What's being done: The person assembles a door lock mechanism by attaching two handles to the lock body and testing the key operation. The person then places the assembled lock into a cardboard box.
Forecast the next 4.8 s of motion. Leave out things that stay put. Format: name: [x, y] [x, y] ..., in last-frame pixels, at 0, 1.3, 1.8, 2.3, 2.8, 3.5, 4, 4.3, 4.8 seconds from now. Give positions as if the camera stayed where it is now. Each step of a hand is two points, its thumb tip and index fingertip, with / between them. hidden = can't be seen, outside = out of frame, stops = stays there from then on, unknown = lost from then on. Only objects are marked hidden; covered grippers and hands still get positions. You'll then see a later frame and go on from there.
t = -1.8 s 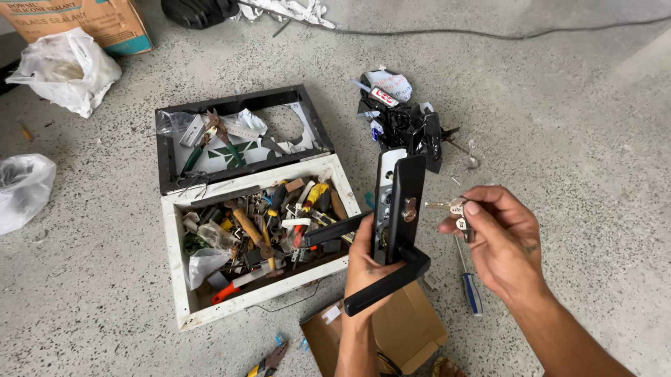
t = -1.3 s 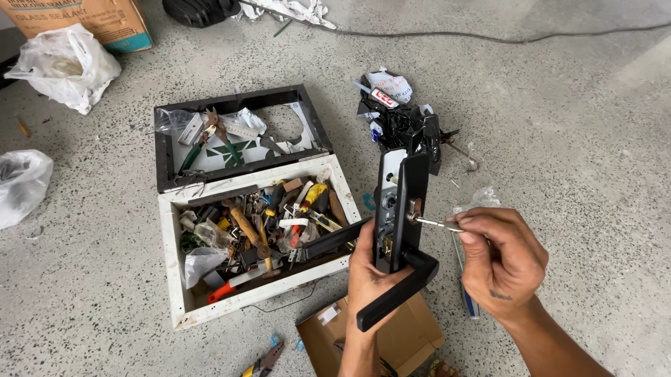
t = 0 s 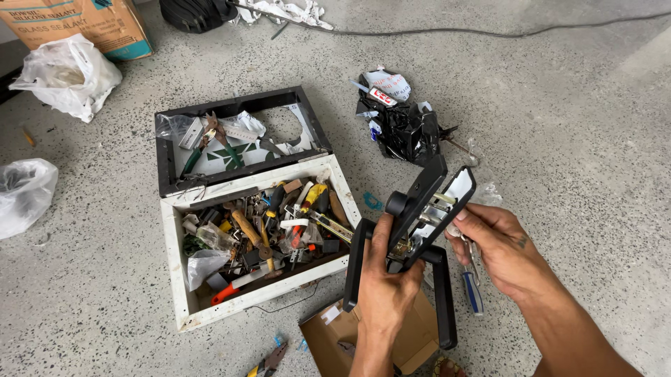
black door lock with two lever handles: [424, 222] [406, 218] [404, 219] [404, 220] [409, 223] [404, 221] stops
bunch of silver keys: [459, 232] [436, 227] [438, 226] [437, 228] [443, 240] [435, 224] [430, 228] [434, 225] [436, 223]
right hand: [460, 216]/[443, 223] [432, 233]/[430, 230] [429, 235]/[439, 225] [431, 239]/[439, 229] [448, 227]/[439, 230] [433, 234]/[437, 232] [429, 233]/[431, 225] [428, 238]/[431, 228] [425, 233]/[434, 224]

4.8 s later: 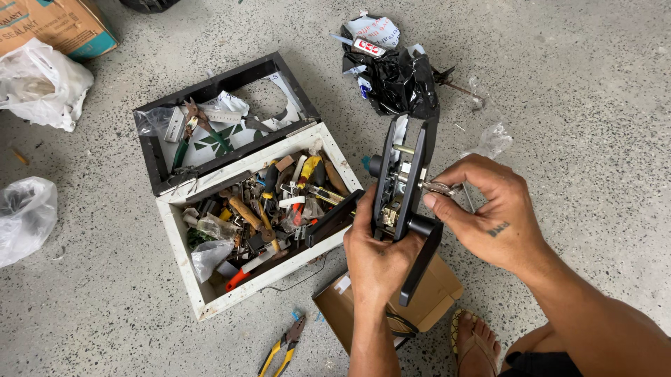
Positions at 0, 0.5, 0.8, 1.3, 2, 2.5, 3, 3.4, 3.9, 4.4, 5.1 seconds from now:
bunch of silver keys: [440, 188] [440, 190] [449, 196] [443, 191] [427, 182] [435, 188] [431, 198] [432, 184] [434, 193] [435, 188] [434, 187]
right hand: [429, 201]/[439, 190] [427, 195]/[445, 193] [445, 184]/[442, 196] [444, 193]/[435, 176] [414, 193]/[430, 179] [420, 189]/[433, 184] [432, 185]/[431, 195] [419, 192]/[427, 185] [428, 183]/[433, 185] [425, 196]/[431, 189] [422, 196]/[435, 190]

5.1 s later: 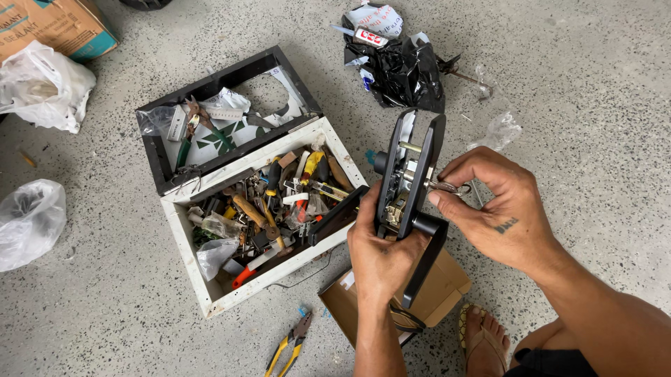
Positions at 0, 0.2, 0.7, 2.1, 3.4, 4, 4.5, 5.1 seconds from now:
bunch of silver keys: [448, 187] [446, 185] [452, 184] [468, 211] [443, 181] [434, 178] [444, 180] [436, 177]
left hand: [425, 227]/[391, 181] [422, 225]/[389, 179] [421, 226]/[390, 176] [417, 232]/[388, 180] [419, 226]/[386, 183] [416, 219]/[388, 180] [417, 220]/[389, 179] [414, 214]/[386, 175]
right hand: [435, 197]/[449, 190] [432, 194]/[443, 187] [454, 188]/[445, 174] [445, 180]/[443, 204] [433, 185]/[441, 181] [435, 182]/[439, 193] [435, 190]/[438, 188] [429, 189]/[439, 170]

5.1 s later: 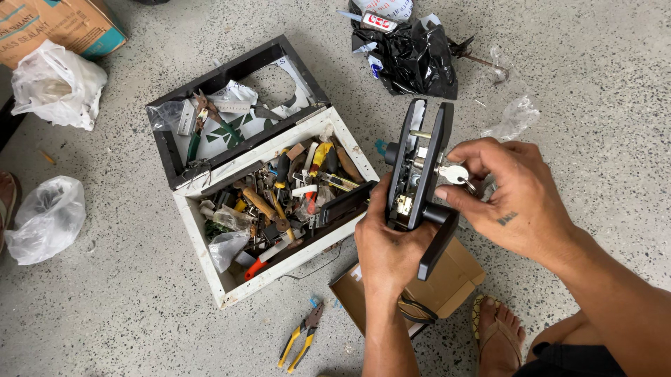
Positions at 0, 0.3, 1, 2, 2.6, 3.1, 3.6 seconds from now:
bunch of silver keys: [454, 174] [460, 177] [478, 190] [463, 188] [461, 174] [450, 174] [465, 190]
left hand: [430, 215]/[398, 173] [428, 212]/[395, 171] [426, 223]/[396, 170] [417, 216]/[387, 167] [424, 215]/[391, 166] [417, 213]/[384, 166] [423, 218]/[391, 168]
right hand: [446, 188]/[458, 166] [446, 182]/[456, 169] [462, 164]/[455, 173] [453, 169]/[443, 176] [444, 185]/[456, 171] [439, 184]/[449, 170] [459, 163]/[455, 157]

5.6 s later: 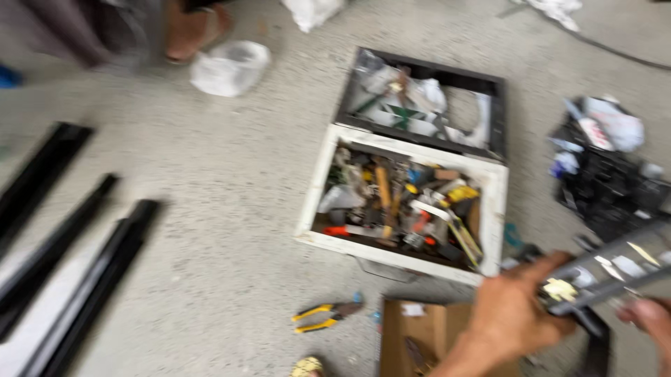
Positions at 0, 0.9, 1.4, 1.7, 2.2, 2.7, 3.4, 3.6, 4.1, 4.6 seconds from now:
black door lock with two lever handles: [608, 272] [578, 274] [586, 279] [606, 285] [600, 279] [571, 277] [565, 288] [569, 288] [567, 290] [575, 289]
bunch of silver keys: hidden [619, 304] [627, 306] [670, 324] [663, 316] [613, 294] [612, 326] [613, 330] [609, 311] [634, 326]
left hand: [571, 326]/[567, 257] [555, 328]/[539, 266] [565, 340]/[544, 272] [589, 351]/[564, 277] [578, 331]/[557, 267] [569, 319]/[532, 262] [558, 330]/[531, 268] [557, 332]/[533, 269] stops

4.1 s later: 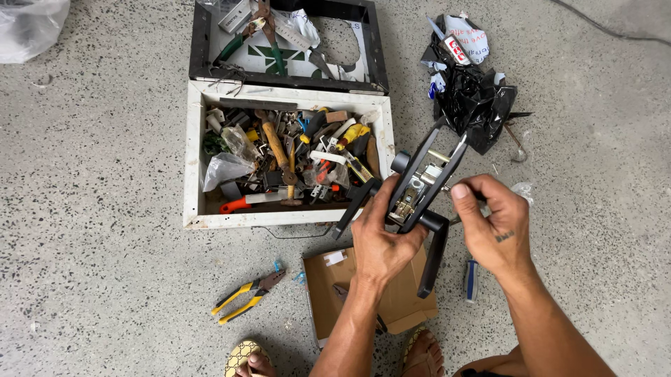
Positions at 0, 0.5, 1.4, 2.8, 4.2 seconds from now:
black door lock with two lever handles: [423, 185] [428, 183] [432, 192] [427, 193] [437, 194]
bunch of silver keys: [453, 193] [467, 198] [466, 208] [457, 199] [469, 210]
left hand: [423, 222]/[396, 174] [423, 223]/[399, 172] [429, 233]/[406, 180] [428, 238]/[404, 185] [435, 237]/[414, 185]
right hand: [457, 190]/[457, 200] [449, 203]/[460, 184] [472, 201]/[462, 209] [460, 205]/[460, 204] [478, 199]/[476, 192]

